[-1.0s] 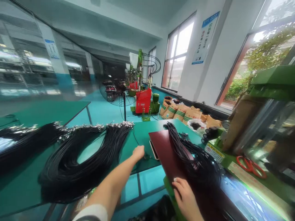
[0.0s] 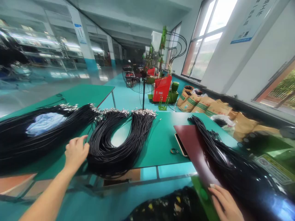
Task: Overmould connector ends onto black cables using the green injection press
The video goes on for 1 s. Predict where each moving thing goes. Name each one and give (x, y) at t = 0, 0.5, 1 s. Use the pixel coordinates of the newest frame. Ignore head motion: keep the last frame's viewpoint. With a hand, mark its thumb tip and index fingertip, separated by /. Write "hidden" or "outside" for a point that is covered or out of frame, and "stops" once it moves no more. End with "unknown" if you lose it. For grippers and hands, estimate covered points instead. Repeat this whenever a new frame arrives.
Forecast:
bundle of black cables with metal connectors: hidden (108, 159) (106, 118)
left hand: (89, 143)/(89, 137) (106, 162)/(111, 153) (107, 124)/(112, 121)

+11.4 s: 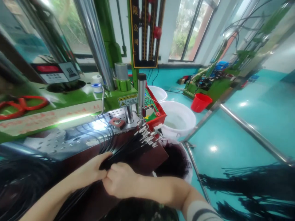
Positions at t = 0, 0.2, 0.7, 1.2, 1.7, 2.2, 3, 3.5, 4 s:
bundle of black cables with metal connectors: (104, 167) (103, 171) (111, 173) (93, 183) (99, 182) (102, 184) (115, 172) (120, 164) (120, 164)
left hand: (101, 171)/(110, 153) (103, 171)/(112, 154) (120, 180)/(124, 164) unknown
right hand: (107, 181)/(110, 182) (102, 191)/(105, 191) (125, 185)/(121, 168) (141, 158)/(138, 152) (130, 164)/(127, 155) (132, 161)/(127, 156) (144, 144)/(143, 141) (150, 147)/(149, 148) (148, 166)/(145, 152)

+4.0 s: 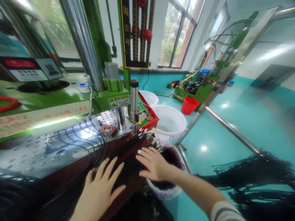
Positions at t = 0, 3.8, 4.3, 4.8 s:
bundle of black cables with metal connectors: (111, 172) (86, 172) stops
small set of black cables with overmoulded ends: (92, 140) (94, 141) (88, 142) (95, 150)
left hand: (121, 181)/(123, 163) (85, 140)/(87, 139) (77, 134)/(86, 132) (87, 139)/(88, 144)

